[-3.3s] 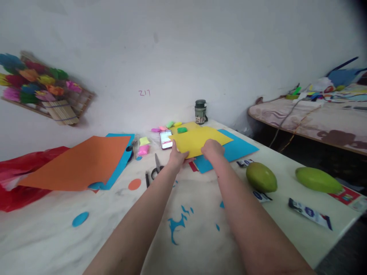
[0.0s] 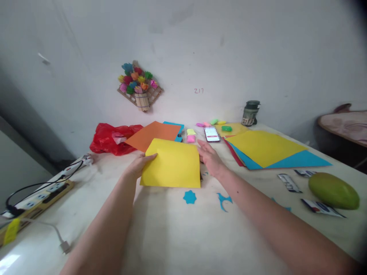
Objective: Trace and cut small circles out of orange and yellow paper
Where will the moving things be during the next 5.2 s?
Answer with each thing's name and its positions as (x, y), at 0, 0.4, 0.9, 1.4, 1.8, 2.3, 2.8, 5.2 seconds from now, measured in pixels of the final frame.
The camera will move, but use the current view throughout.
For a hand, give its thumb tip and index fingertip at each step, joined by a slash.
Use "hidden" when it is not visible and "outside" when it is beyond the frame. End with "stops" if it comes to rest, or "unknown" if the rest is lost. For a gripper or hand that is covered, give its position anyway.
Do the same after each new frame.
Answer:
yellow paper sheet: (172, 163) (168, 168) (158, 149) (160, 148) (160, 146) (157, 141) (163, 142) (182, 165)
blue paper circle: (153, 171) (153, 171) (153, 171) (153, 171) (153, 171) (152, 171) hidden (228, 178)
black-handled scissors: (208, 154) (208, 154) (208, 154) (208, 154) (208, 154) (208, 154) (208, 154) (221, 150)
left hand: (157, 155)/(158, 153) (152, 155)/(154, 154) (136, 140)/(139, 138) (142, 139)/(145, 137) (141, 135)/(144, 133) (138, 129)/(141, 126) (143, 129)/(147, 126) (171, 153)/(166, 143)
right hand: (197, 147)/(195, 140) (191, 157)/(192, 146) (185, 164)/(182, 163) (180, 198)/(171, 179) (207, 202)/(195, 183) (150, 189)/(152, 173) (179, 191)/(179, 174) (209, 157)/(205, 156)

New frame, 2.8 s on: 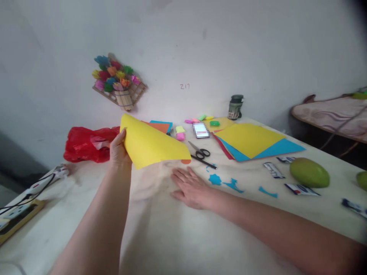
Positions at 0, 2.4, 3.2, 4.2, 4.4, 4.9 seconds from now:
yellow paper sheet: (151, 144) (174, 165) (173, 159) (172, 155) stops
orange paper circle: (186, 161) hidden hidden (177, 180) stops
black-handled scissors: (200, 152) (212, 146) (209, 148) stops
left hand: (127, 131)/(130, 127) (161, 154)/(155, 144) (186, 163)/(186, 152) (174, 185)/(174, 165) (173, 177)/(173, 164) unknown
right hand: (172, 194)/(171, 176) (201, 155)/(196, 154) unknown

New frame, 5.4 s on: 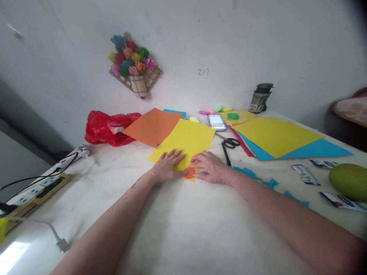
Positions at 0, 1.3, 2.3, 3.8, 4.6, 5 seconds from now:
black pen: (226, 154) hidden (198, 150) (203, 151) (196, 148) (193, 151)

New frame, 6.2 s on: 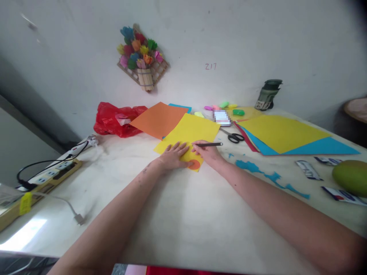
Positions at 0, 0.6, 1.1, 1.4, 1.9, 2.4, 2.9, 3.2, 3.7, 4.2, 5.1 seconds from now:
black pen: (207, 144) (208, 138) (203, 139) (202, 141) (202, 138) (196, 141) stops
right hand: (194, 145)/(192, 145) (194, 142)/(195, 144) (189, 149)/(191, 151) (189, 150)/(190, 153) (188, 149)/(190, 151) (186, 152)/(188, 155) (186, 152)/(188, 155) (185, 152)/(188, 155) stops

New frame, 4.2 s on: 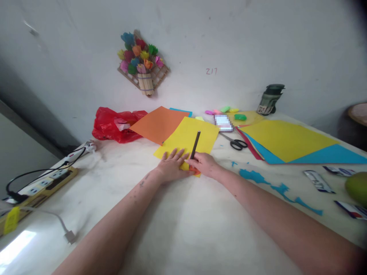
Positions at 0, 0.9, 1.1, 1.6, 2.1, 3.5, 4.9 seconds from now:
black pen: (194, 147) (196, 146) (196, 145) (197, 145) (198, 144) (201, 144) (204, 144)
right hand: (186, 160)/(188, 162) (187, 159)/(188, 160) (187, 158)/(189, 160) (188, 157)/(190, 160) (189, 157)/(190, 159) (192, 155)/(194, 158) (195, 156)/(197, 158)

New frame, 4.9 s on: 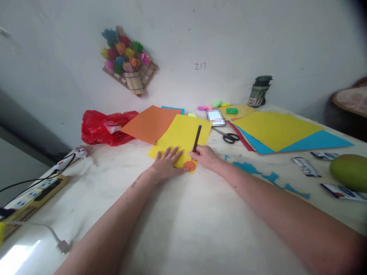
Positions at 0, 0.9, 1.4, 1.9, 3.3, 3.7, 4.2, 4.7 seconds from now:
right hand: (189, 153)/(190, 155) (191, 154)/(193, 157) (192, 154)/(194, 158) (191, 156)/(195, 161) (187, 163)/(192, 165) (189, 162)/(192, 163) (188, 156)/(191, 159) (184, 159)/(187, 162)

